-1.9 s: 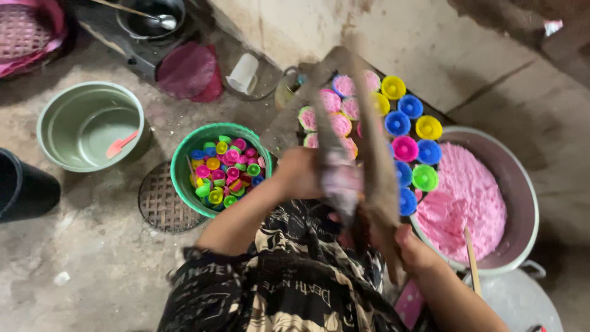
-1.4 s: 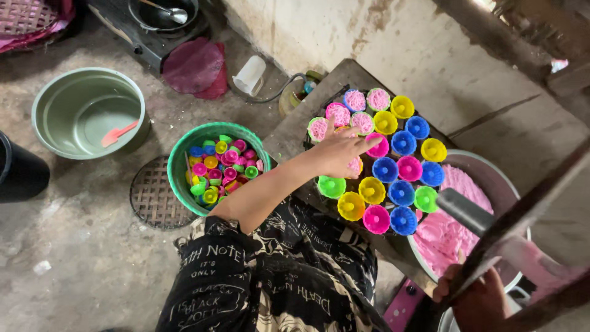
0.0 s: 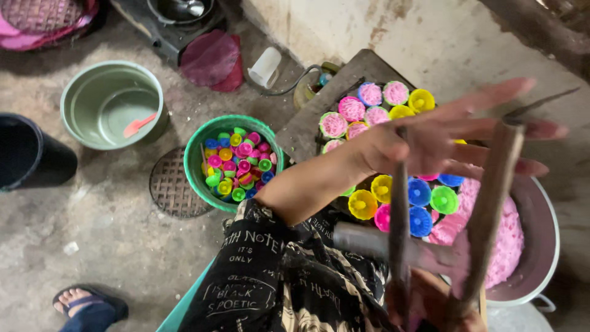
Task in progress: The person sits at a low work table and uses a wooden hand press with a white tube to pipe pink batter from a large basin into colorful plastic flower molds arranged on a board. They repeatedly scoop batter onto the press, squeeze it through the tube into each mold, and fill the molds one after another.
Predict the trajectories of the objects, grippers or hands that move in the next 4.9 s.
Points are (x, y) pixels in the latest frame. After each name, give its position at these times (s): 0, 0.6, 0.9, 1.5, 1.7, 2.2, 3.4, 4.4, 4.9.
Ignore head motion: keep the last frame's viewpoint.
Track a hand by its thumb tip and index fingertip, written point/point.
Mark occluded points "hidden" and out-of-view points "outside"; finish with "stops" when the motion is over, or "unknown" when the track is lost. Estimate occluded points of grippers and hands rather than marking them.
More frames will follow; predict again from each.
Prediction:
wooden press plunger with white tube: (479, 231) (424, 169) (407, 174) (398, 178) (396, 167) (418, 166) (417, 198) (430, 161) (565, 222)
dark wooden press holder with metal barrel: (399, 244) (384, 180) (375, 183) (372, 183) (370, 172) (389, 165) (395, 203) (409, 162) (465, 197)
left hand: (397, 151)/(513, 90) (337, 58)/(380, 65) (317, 64)/(353, 75) (316, 58)/(346, 77) (317, 51)/(347, 72) (332, 27)/(397, 24) (352, 79)/(389, 93) (388, 158)/(414, 130) (446, 209)/(464, 204)
right hand: (441, 262)/(406, 267) (458, 222)/(414, 212) (443, 224)/(414, 213) (427, 231)/(414, 224) (423, 219)/(418, 219) (448, 225)/(425, 222) (453, 236)/(438, 251) (432, 212)/(415, 213) (498, 206)/(520, 202)

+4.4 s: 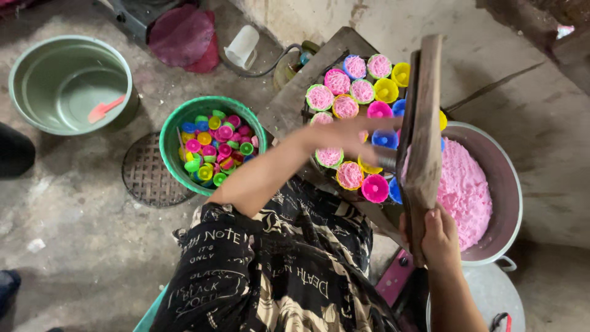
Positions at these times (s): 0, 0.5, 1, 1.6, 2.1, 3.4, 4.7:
wooden press plunger with white tube: (424, 157) (568, 222) (560, 252) (381, 154) (336, 150) (398, 200) (388, 211)
dark wooden press holder with metal barrel: (403, 159) (464, 195) (367, 144) (275, 101) (259, 96) (343, 146) (388, 170)
long wooden spatula: (457, 291) (457, 291) (457, 291) (457, 291) (474, 254) (474, 229) (487, 239)
left hand: (387, 158)/(410, 128) (445, 208)/(463, 202) (373, 173)/(395, 149) (300, 128)/(314, 95) (255, 120)/(277, 94) (352, 168)/(365, 143) (388, 172)/(399, 167)
right hand: (427, 207)/(410, 208) (501, 207)/(524, 204) outside (436, 208)/(448, 206) (435, 235)/(434, 234) (440, 240)/(436, 236) (456, 246)/(453, 240)

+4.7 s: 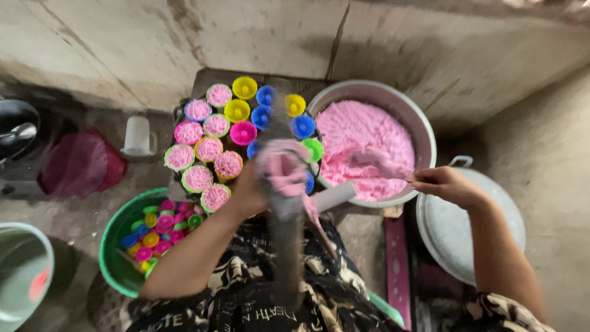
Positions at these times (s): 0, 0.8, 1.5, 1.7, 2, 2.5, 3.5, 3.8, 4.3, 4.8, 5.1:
wooden press plunger with white tube: (313, 212) (344, 179) (349, 158) (350, 155) (351, 154) (348, 165) (352, 156) (342, 154) (341, 157) (329, 153) (332, 148)
dark wooden press holder with metal barrel: (284, 173) (361, 148) (363, 116) (359, 118) (353, 117) (357, 122) (356, 113) (348, 107) (349, 111) (322, 98) (273, 78)
long wooden spatula: (410, 177) (475, 118) (477, 103) (472, 100) (469, 93) (435, 104) (408, 133) (397, 137) (395, 140) (401, 143) hidden
left hand: (285, 175)/(293, 162) (360, 148)/(360, 136) (357, 121)/(352, 112) (357, 123)/(352, 114) (354, 124)/(352, 109) (352, 128)/(349, 119) (350, 115)/(348, 106) (343, 117)/(341, 113) (348, 121)/(346, 112) (327, 101)/(330, 94) (299, 106)/(306, 90)
right hand: (416, 187)/(412, 182) (442, 135)/(437, 119) (446, 110)/(458, 101) (440, 110)/(449, 105) (441, 107)/(448, 102) (389, 118)/(387, 114) (394, 129)/(405, 125) (390, 134)/(395, 131) (386, 139)/(393, 137) (400, 147)/(404, 145) (391, 140)/(368, 135)

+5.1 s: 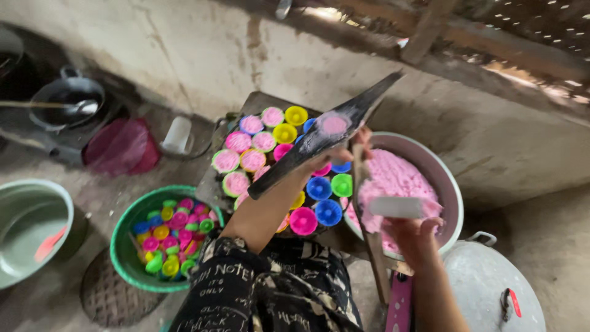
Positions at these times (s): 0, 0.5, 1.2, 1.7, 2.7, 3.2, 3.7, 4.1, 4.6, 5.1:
wooden press plunger with white tube: (369, 207) (379, 182) (331, 160) (362, 128) (331, 137) (321, 140) (326, 133) (331, 162) (314, 165) (310, 170)
dark wooden press holder with metal barrel: (330, 127) (294, 180) (306, 164) (321, 155) (312, 150) (305, 152) (307, 146) (315, 177) (304, 178) (299, 180)
left hand: (348, 160)/(359, 146) (300, 194)/(311, 168) (303, 179)/(301, 165) (286, 86)/(306, 29) (255, 71)/(285, 71) (252, 73)/(280, 76) (236, 52)/(278, 43) (244, 84)/(284, 77) (236, 93)/(271, 91) (237, 99)/(266, 100)
right hand: (432, 215)/(406, 202) (366, 212)/(383, 160) (322, 200)/(345, 138) (415, 178)/(350, 197) (360, 167)/(356, 172) (348, 175)/(347, 173) (370, 177)/(353, 186) (377, 191)/(360, 211) (360, 192)/(357, 210) (354, 200)/(353, 215)

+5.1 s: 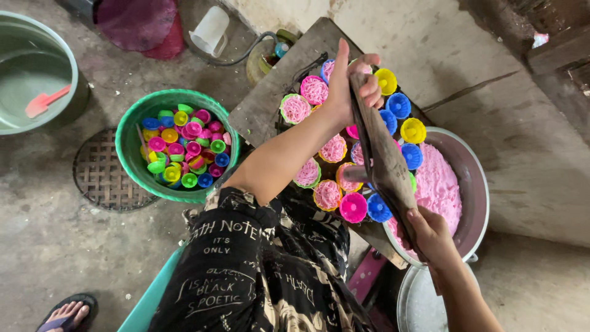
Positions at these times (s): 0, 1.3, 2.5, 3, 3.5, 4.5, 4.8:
wooden press plunger with white tube: (387, 166) (446, 169) (465, 284) (540, 315) (465, 251) (449, 244) (407, 237)
dark wooden press holder with metal barrel: (369, 172) (427, 170) (492, 193) (440, 225) (398, 206) (387, 217) (386, 203)
long wooden spatula: (435, 281) (435, 281) (435, 281) (435, 281) (405, 248) (401, 243) (440, 252)
left hand: (340, 44)/(378, 64) (421, 187)/(425, 172) (499, 224)/(506, 220) (438, 240)/(453, 227) (424, 235)/(432, 212) (409, 242)/(425, 217) (396, 224)/(410, 207)
right hand: (413, 212)/(404, 224) (430, 218)/(411, 227) (490, 270)/(536, 270) outside (413, 242)/(415, 244) (396, 240)/(391, 233) (450, 266)/(444, 259)

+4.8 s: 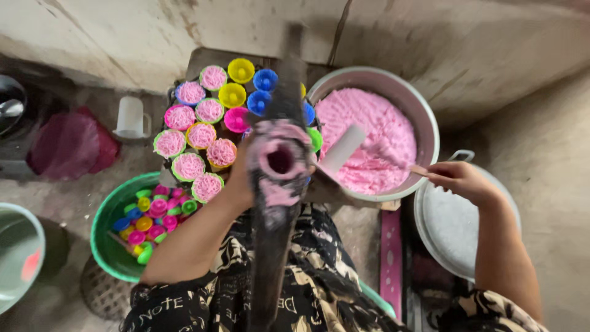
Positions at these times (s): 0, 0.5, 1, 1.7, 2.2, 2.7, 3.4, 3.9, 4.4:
wooden press plunger with white tube: (323, 180) (328, 195) (338, 173) (340, 170) (342, 184) (341, 174) (358, 154) (350, 162) (345, 157)
dark wooden press holder with metal barrel: (280, 161) (359, 164) (361, 140) (363, 137) (364, 147) (358, 137) (341, 107) (344, 113) (345, 104)
long wooden spatula: (419, 171) (436, 156) (460, 148) (474, 135) (445, 149) (475, 141) (423, 123) (417, 147) (401, 141)
left hand: (305, 175)/(305, 151) (353, 164)/(358, 147) (351, 132)/(349, 124) (355, 132)/(350, 125) (356, 146)/(356, 135) (353, 137)/(351, 126) (344, 109)/(340, 93) (344, 110)/(343, 105) (341, 108)/(341, 101)
right hand: (428, 178)/(423, 175) (444, 167)/(435, 154) (435, 144)/(444, 134) (460, 141)/(469, 135) (401, 148)/(399, 142) (450, 143)/(461, 135) (428, 132)/(430, 122) (409, 148)/(415, 140) (396, 141)/(404, 132)

